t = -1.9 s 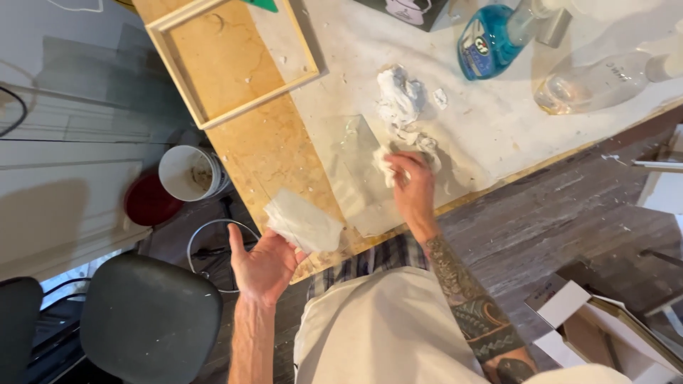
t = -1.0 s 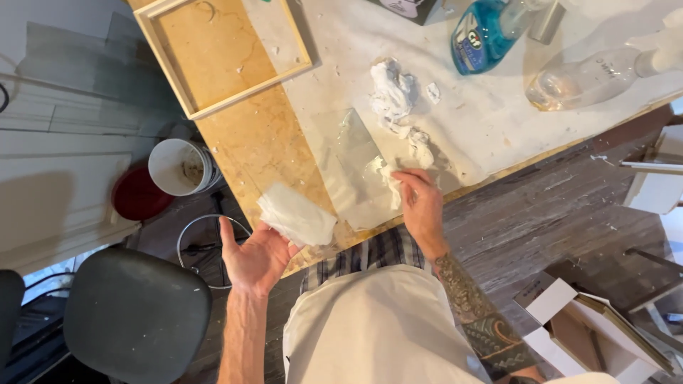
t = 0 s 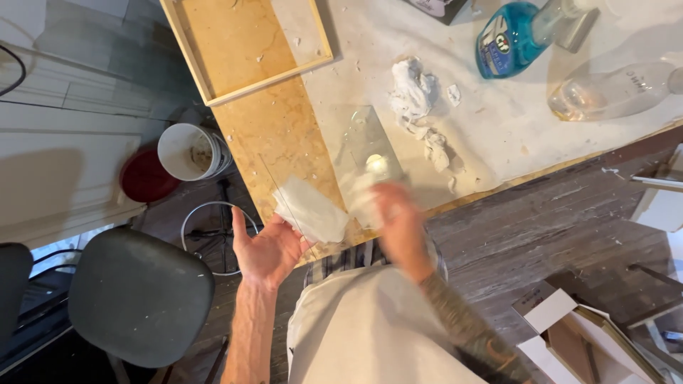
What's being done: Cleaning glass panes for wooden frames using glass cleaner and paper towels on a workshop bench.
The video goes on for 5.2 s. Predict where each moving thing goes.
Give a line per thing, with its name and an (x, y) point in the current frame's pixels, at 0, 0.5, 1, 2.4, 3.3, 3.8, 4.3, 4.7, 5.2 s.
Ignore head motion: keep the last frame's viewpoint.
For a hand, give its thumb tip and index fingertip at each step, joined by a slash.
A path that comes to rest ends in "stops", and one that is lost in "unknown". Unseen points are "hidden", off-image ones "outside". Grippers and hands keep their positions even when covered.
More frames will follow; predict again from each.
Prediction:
clear glass pane: (333, 181) (332, 183) (330, 182) (324, 180) (341, 182) (413, 173) (380, 194) (369, 200) (357, 197)
folded white paper towel: (312, 211) (304, 212) (295, 207) (302, 211) (300, 206) (381, 141) (348, 179) (315, 203) (309, 208)
large crumpled paper towel: (365, 198) (335, 180) (307, 198) (332, 134) (493, 144) (496, 141) (504, 140) stops
clear spray bottle: (614, 92) (614, 92) (614, 92) (614, 92) (614, 92) (614, 92) (614, 92) (622, 96) (609, 158)
left hand: (230, 216)/(290, 207) (226, 213)/(293, 205) (226, 214)/(286, 209) (231, 216)/(278, 207) (300, 205)/(295, 197) (381, 188)/(418, 193) (343, 223)/(364, 204) (325, 217)/(303, 205) (317, 218)/(307, 202)
right hand: (377, 200)/(367, 193) (345, 200)/(335, 190) (324, 205)/(312, 195) (333, 135)/(323, 125) (507, 158)/(518, 130) (549, 148)/(539, 131) outside (635, 99)/(672, 49) (563, 181)/(558, 168)

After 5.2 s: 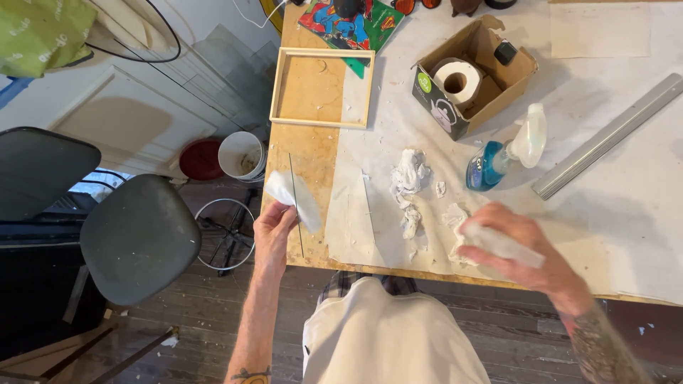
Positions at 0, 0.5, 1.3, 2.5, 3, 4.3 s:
clear glass pane: (331, 209) (327, 204) (328, 211) (312, 203) (303, 200) (309, 198)
folded white paper towel: (295, 198) (301, 207) (295, 210) (280, 216) (290, 216) (278, 205)
small twisted paper towel: (410, 219) (410, 219) (410, 219) (361, 184) (233, 166) (338, 188)
clear spray bottle: (502, 247) (444, 251) (580, 255) (544, 221) stops
left hand: (296, 207)/(296, 195) (285, 205)/(298, 201) (259, 191)/(293, 192) (241, 199)/(277, 201) (225, 195)/(275, 195) (223, 186)/(274, 193)
right hand: (464, 249)/(463, 237) (407, 238)/(412, 244) (576, 230)/(570, 233) (361, 193)/(366, 187) (267, 176)/(263, 168) (341, 207)/(342, 202)

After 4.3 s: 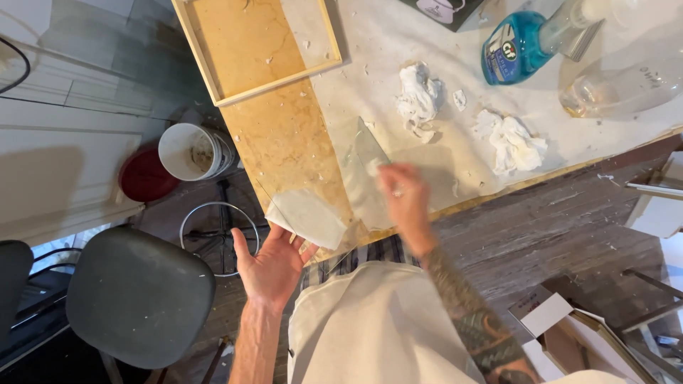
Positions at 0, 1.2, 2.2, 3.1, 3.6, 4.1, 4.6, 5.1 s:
large crumpled paper towel: (511, 141) (511, 141) (365, 138) (362, 137) (364, 143) (354, 167) (330, 198) (313, 241)
small twisted paper towel: (377, 170) (324, 270) (429, 153) stops
right hand: (374, 183)/(371, 176) (345, 277)/(334, 268) (377, 126)/(364, 119) (355, 140)/(347, 127) (359, 160)/(353, 146) (356, 178)/(350, 162) (346, 216)/(336, 200) (333, 243)/(320, 233)

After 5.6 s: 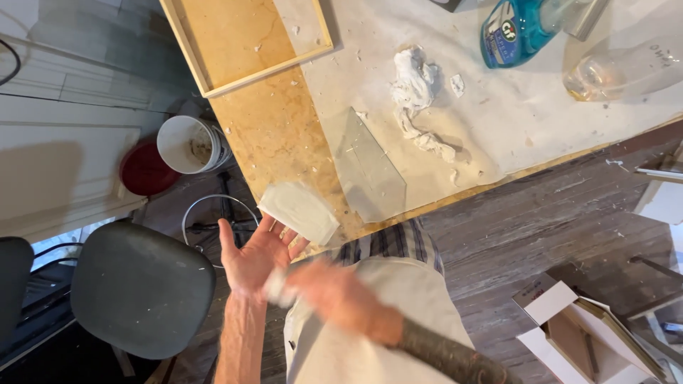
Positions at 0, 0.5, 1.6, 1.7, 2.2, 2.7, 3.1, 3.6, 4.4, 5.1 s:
folded white paper towel: (299, 211) (302, 211) (297, 213) (296, 210) (285, 215) (289, 208) (296, 210) (294, 206) (291, 199) (301, 204)
large crumpled paper towel: (280, 286) (268, 279) (353, 118) (326, 133) (261, 178) (284, 175) (295, 154) (235, 193) (308, 204) (324, 297)
left hand: (221, 218)/(283, 197) (213, 221)/(282, 197) (209, 230)/(280, 196) (209, 230)/(280, 196) (207, 227)/(278, 195) (214, 223)/(280, 195) (213, 221)/(278, 197) (218, 220)/(279, 194) (220, 215)/(284, 190) (218, 212)/(276, 192)
right hand: (323, 280)/(300, 263) (309, 260)/(293, 255) (346, 135)/(336, 117) (326, 146)/(316, 134) (301, 175)/(285, 168) (343, 156)/(333, 149) (315, 168)/(301, 158) (308, 174)/(292, 160) (345, 213)/(327, 199) (357, 281)/(346, 280)

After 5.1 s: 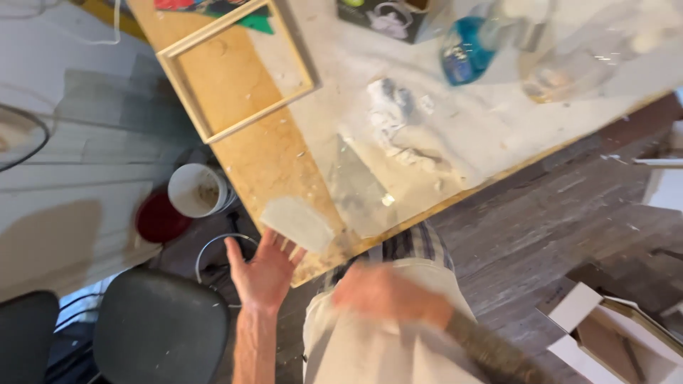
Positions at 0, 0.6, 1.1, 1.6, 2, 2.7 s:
large crumpled paper towel: (326, 304) (519, 123) stops
blue glass cleaner spray bottle: (475, 47) (475, 47) (466, 168) (484, 175) (553, 163) (487, 47)
left hand: (224, 239)/(275, 215) (238, 242)/(279, 209) (234, 244)/(286, 204) (229, 242)/(287, 202) (232, 241)/(286, 201) (226, 238)/(279, 218)
right hand: (355, 286)/(345, 286) (476, 36)/outside (426, 192)/(421, 184) (452, 179)/(454, 179) (534, 139)/(527, 142) (493, 34)/(516, 1)

